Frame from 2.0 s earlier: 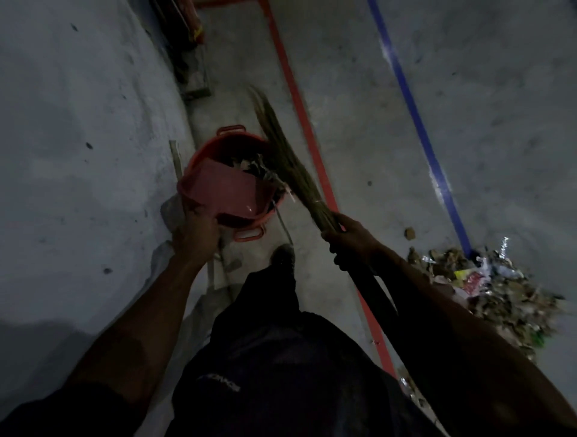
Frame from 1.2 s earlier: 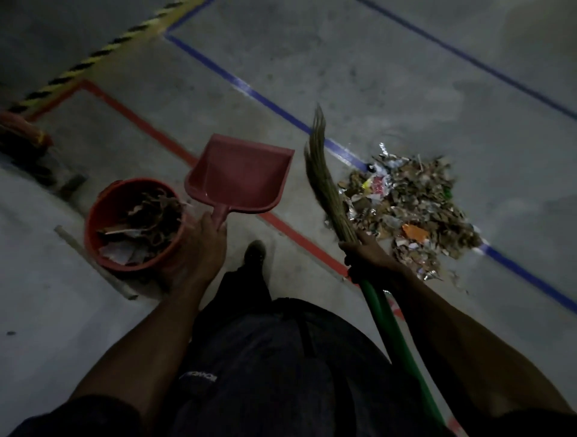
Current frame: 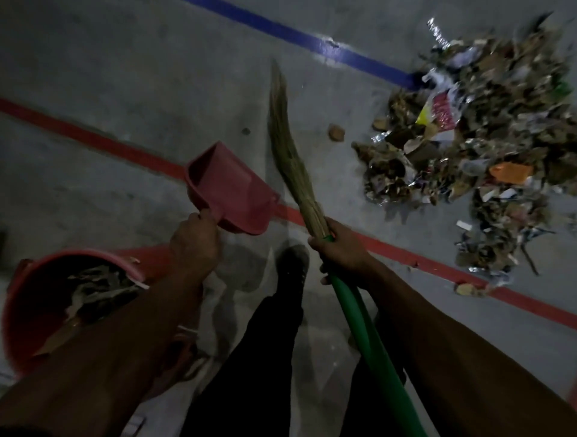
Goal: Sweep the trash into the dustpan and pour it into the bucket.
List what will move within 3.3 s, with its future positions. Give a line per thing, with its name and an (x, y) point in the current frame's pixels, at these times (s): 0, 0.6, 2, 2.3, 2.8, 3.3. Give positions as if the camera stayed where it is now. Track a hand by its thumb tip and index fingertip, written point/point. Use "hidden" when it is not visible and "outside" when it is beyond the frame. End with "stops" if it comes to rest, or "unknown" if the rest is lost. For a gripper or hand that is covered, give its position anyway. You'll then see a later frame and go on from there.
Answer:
red plastic dustpan: (231, 191) (277, 173) (377, 196) (411, 236) (422, 261) (420, 246)
straw broom with green handle: (322, 234) (400, 201) (461, 312) (514, 316) (568, 315) (564, 284)
pile of cardboard and plastic scraps: (487, 144) (488, 145) (486, 150) (486, 150) (538, 172) outside
left hand: (212, 232)/(204, 224) (255, 205)/(245, 199) (346, 228)/(338, 221) (388, 269)/(377, 263) (406, 300)/(393, 297) (399, 287)/(389, 282)
right hand: (312, 239)/(314, 228) (394, 199)/(390, 207) (464, 325)/(459, 311) (521, 329)/(515, 319) (570, 325)/(559, 304) (554, 292)/(562, 259)

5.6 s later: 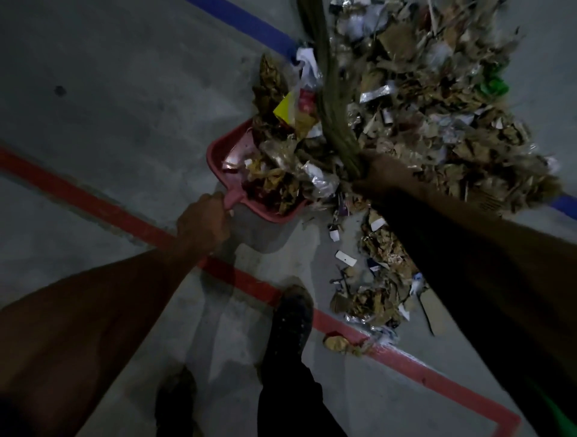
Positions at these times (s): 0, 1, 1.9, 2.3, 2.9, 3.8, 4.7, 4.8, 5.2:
red plastic dustpan: (257, 171) (251, 200) hidden hidden hidden hidden outside outside outside
straw broom with green handle: (352, 162) (317, 239) hidden hidden hidden hidden outside outside outside
pile of cardboard and plastic scraps: (415, 117) (410, 142) (385, 73) stops
red, yellow and white wrapper: (299, 101) (251, 146) outside hidden hidden outside hidden hidden hidden
left hand: (229, 212)/(222, 208) (224, 243)/(220, 235) outside unknown
right hand: (352, 183)/(354, 161) (316, 256)/(314, 228) unknown

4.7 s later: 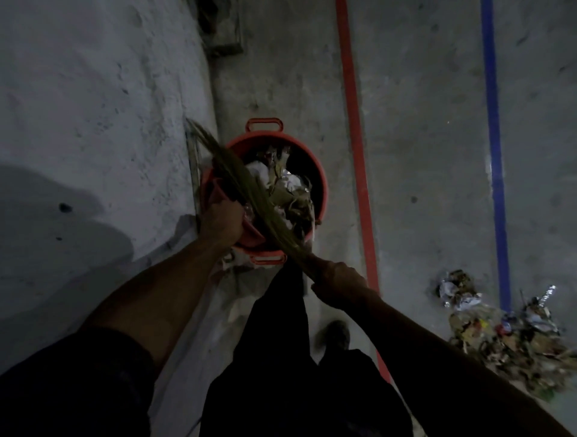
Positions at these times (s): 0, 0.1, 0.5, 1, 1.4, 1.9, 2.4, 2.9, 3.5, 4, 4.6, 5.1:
red plastic dustpan: (239, 216) (245, 216) (249, 222) (230, 280) (290, 363) (476, 337) outside outside outside (513, 424) (510, 424) (507, 407)
straw broom with green handle: (302, 257) (305, 255) (310, 251) (365, 350) outside outside outside outside outside outside outside (449, 427)
pile of cardboard and plastic scraps: (509, 342) (509, 342) (509, 342) (509, 342) (509, 342) (509, 342) (509, 342) (509, 342) (509, 342) (509, 342) (509, 342) (520, 394)
left hand: (244, 220)/(239, 218) (242, 216)/(240, 214) (242, 217)/(236, 218) (215, 290)/(196, 273) (264, 407)/(243, 387) (391, 383)/(382, 344) (497, 406)/(505, 373) outside outside (488, 394)/(497, 396) (485, 395)/(492, 395) (482, 380)/(486, 379)
right hand: (312, 286)/(309, 261) (315, 277)/(312, 258) (318, 273)/(318, 250) (363, 376)/(366, 328) outside outside outside outside outside outside outside (454, 422)/(452, 427)

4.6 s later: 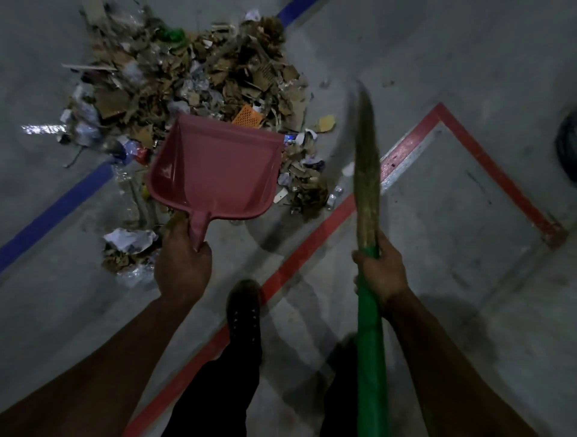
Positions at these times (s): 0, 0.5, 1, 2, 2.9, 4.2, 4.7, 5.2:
red plastic dustpan: (217, 169) (197, 188) (176, 209) (109, 375) (55, 386) (269, 255) (284, 240) (262, 212)
straw broom with green handle: (368, 243) (292, 239) (359, 276) (271, 330) (173, 301) (322, 157) (355, 163) (326, 101)
pile of cardboard and plastic scraps: (194, 90) (193, 96) (207, 117) (207, 117) (166, 150) (228, 123) (250, 139) (233, 125)
left hand: (202, 244)/(195, 229) (183, 265)/(179, 250) (171, 295)/(162, 276) outside outside (298, 307)/(282, 301) (317, 277)/(296, 274) (286, 250)/(271, 243)
right hand: (356, 254)/(372, 226) (279, 249)/(292, 223) (343, 287)/(352, 268) (266, 352)/(258, 302) (166, 321)/(170, 278) (320, 170)/(303, 141) (353, 173)/(340, 147) (319, 109)/(312, 77)

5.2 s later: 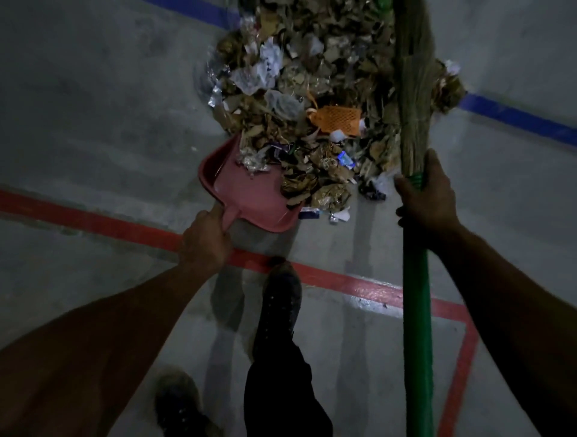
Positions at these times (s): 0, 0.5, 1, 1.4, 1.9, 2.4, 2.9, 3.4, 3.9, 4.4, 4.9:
red plastic dustpan: (252, 185) (266, 168) (270, 156) (268, 155) (244, 167) (229, 163) (228, 164) (226, 168) (232, 168) (229, 171) (148, 183)
straw broom with green handle: (414, 178) (379, 166) (427, 129) (354, 185) (370, 196) (334, 112) (343, 109) (312, 184) (331, 177) (317, 210) (316, 283)
pile of cardboard and plastic scraps: (325, 95) (323, 90) (322, 86) (318, 88) (299, 78) (292, 90) (289, 91) (291, 92) (297, 105) (298, 105) (304, 25)
orange perforated plastic piece: (337, 120) (325, 124) (323, 130) (293, 147) (289, 149) (279, 148) (267, 159) (254, 167) (261, 166) (247, 167) (206, 173)
left hand: (224, 234)/(224, 214) (239, 213)/(239, 197) (240, 196)/(237, 179) (246, 195)/(242, 174) (231, 223)/(229, 212) (208, 213)/(208, 197) (206, 213)/(198, 206) (213, 211)/(196, 195) (210, 207)/(198, 183) (206, 210)/(196, 186) (107, 266)/(96, 227)
right hand: (399, 175)/(430, 147) (367, 172)/(377, 151) (410, 129)/(420, 116) (346, 190)/(352, 163) (353, 202)/(381, 156) (341, 135)/(343, 115) (346, 131)/(343, 95) (316, 202)/(303, 160) (332, 198)/(326, 164) (316, 224)/(307, 191) (304, 309)/(313, 224)

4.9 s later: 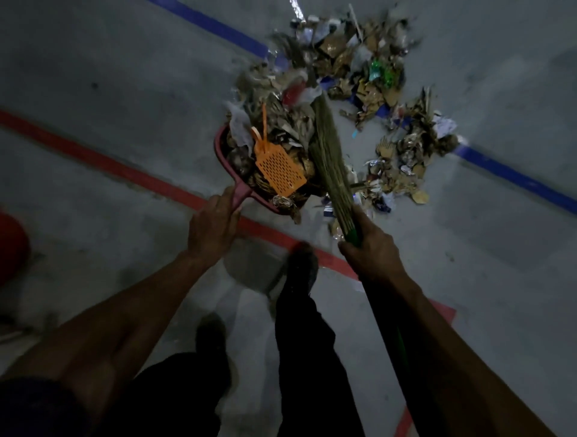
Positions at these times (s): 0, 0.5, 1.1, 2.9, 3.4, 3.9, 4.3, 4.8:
red plastic dustpan: (266, 167) outside outside hidden hidden outside outside outside
straw broom with green handle: (350, 230) (163, 344) outside hidden hidden outside outside outside
orange perforated plastic piece: (279, 169) (12, 237) outside hidden hidden outside outside hidden
left hand: (239, 206)/(230, 186) outside outside unknown
right hand: (342, 242)/(352, 200) (166, 402)/(160, 278) outside unknown

